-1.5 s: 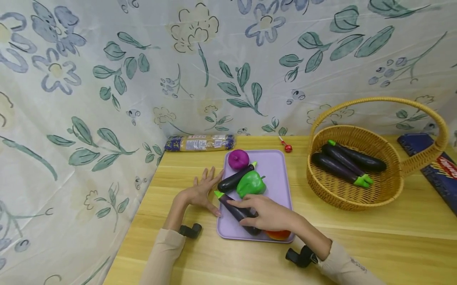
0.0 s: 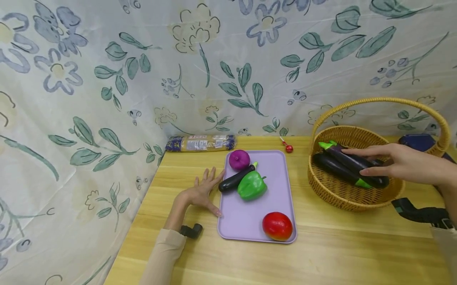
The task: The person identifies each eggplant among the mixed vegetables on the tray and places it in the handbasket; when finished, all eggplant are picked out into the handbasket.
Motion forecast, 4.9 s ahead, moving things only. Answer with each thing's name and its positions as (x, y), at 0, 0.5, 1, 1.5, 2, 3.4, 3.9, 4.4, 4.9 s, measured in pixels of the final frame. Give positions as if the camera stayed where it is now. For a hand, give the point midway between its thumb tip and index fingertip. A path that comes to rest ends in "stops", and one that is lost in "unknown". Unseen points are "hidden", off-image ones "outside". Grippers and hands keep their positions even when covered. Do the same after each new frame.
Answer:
dark purple toy eggplant: (355, 165) (344, 173) (344, 175) (340, 186) stops
right hand: (353, 162) (342, 171) (343, 175) (341, 181) (340, 177) (229, 188) stops

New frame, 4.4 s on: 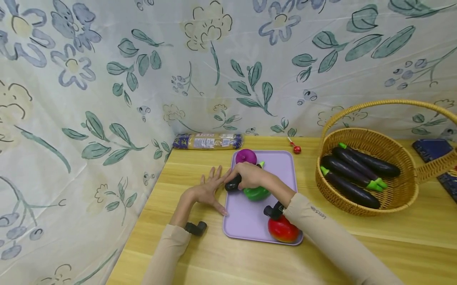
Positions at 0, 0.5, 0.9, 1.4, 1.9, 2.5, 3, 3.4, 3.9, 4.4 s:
dark purple toy eggplant: (239, 178) (239, 179) (236, 180) (246, 172) (289, 162) (355, 166) (367, 168) (355, 173) (354, 174) (355, 177)
right hand: (236, 186) (236, 188) (230, 188) (237, 182) (279, 170) (338, 164) (346, 157) (340, 162) (339, 163) (342, 166)

